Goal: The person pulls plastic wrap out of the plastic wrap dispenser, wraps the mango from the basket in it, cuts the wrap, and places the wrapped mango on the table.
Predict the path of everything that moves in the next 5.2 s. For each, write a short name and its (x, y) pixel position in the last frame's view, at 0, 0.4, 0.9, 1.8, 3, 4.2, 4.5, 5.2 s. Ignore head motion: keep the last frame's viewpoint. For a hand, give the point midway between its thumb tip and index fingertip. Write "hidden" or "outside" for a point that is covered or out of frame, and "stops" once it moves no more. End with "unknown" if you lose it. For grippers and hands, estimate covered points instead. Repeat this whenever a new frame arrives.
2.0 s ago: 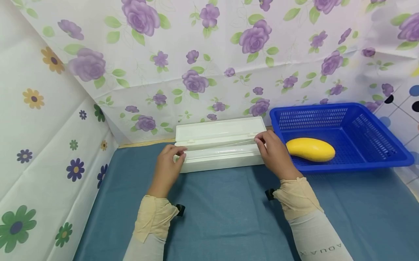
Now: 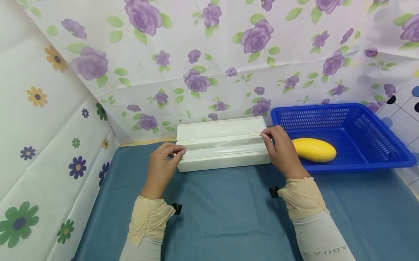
left hand: (184, 149) (183, 148) (182, 148) (180, 145) (178, 144) (175, 144) stops
right hand: (259, 135) (260, 135) (261, 134) (263, 133) (268, 131) (274, 128) (276, 128) (280, 128)

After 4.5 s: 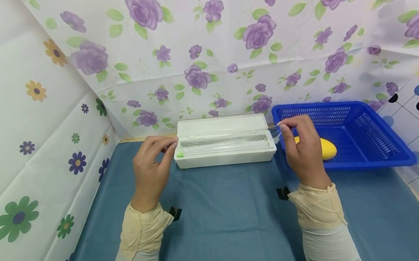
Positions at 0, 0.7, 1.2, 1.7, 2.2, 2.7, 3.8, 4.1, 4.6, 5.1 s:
clear plastic wrap sheet: (227, 139) (227, 141) (228, 144) (230, 153) (230, 168) (232, 182) (231, 189) stops
left hand: (175, 142) (174, 143) (174, 149) (175, 163) (178, 187) (185, 212) (192, 226) (193, 228) stops
right hand: (277, 125) (281, 125) (283, 132) (285, 150) (285, 170) (280, 194) (270, 217) (268, 220) (267, 220) (271, 223)

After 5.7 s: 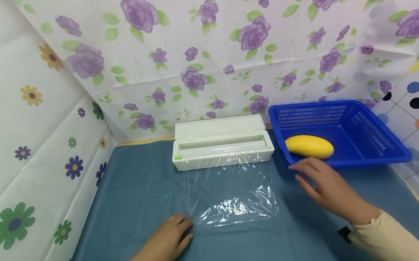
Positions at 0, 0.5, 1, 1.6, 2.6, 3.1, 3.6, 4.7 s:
yellow mango: (310, 146) (308, 145) (308, 145) (308, 145) (306, 142) (307, 132) (303, 128) (261, 151)
right hand: (288, 173) (303, 146) (301, 143) (301, 143) (302, 142) (306, 133) (302, 130) (263, 152)

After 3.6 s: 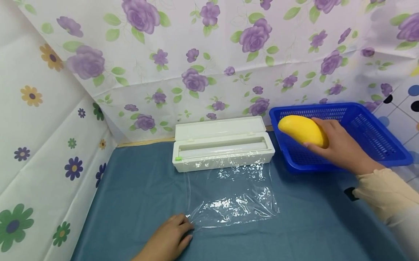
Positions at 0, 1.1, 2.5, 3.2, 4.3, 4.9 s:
yellow mango: (304, 130) (262, 153) (232, 181) (227, 184) stops
right hand: (303, 132) (264, 154) (233, 179) (227, 182) (260, 201) (268, 214)

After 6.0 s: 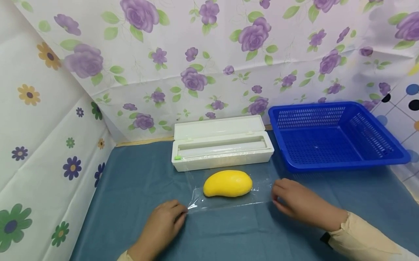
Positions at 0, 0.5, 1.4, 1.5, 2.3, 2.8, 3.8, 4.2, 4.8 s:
yellow mango: (228, 183) (228, 183) (228, 183) (228, 183) (228, 180) (227, 178) (226, 174) stops
clear plastic wrap sheet: (229, 187) (228, 183) (228, 180) (227, 180) (227, 179) (227, 177) (226, 173) stops
left hand: (185, 212) (184, 199) (186, 188) (186, 187) (186, 186) (186, 182) (224, 186) (226, 186) (223, 181)
right hand: (269, 201) (268, 188) (262, 176) (261, 175) (234, 194) (233, 188) (233, 181) stops

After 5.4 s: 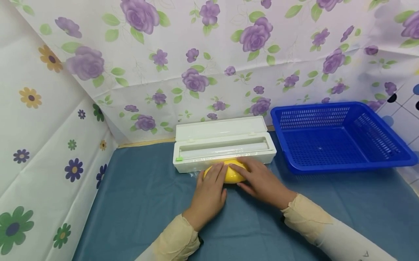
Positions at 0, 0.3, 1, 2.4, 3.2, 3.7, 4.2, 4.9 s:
left hand: (223, 176) (222, 173) (220, 168) (218, 169) (216, 170) (216, 172) (217, 175) (216, 170)
right hand: (231, 174) (230, 171) (230, 168) (235, 168) (235, 169) (235, 171) (237, 172) (239, 168)

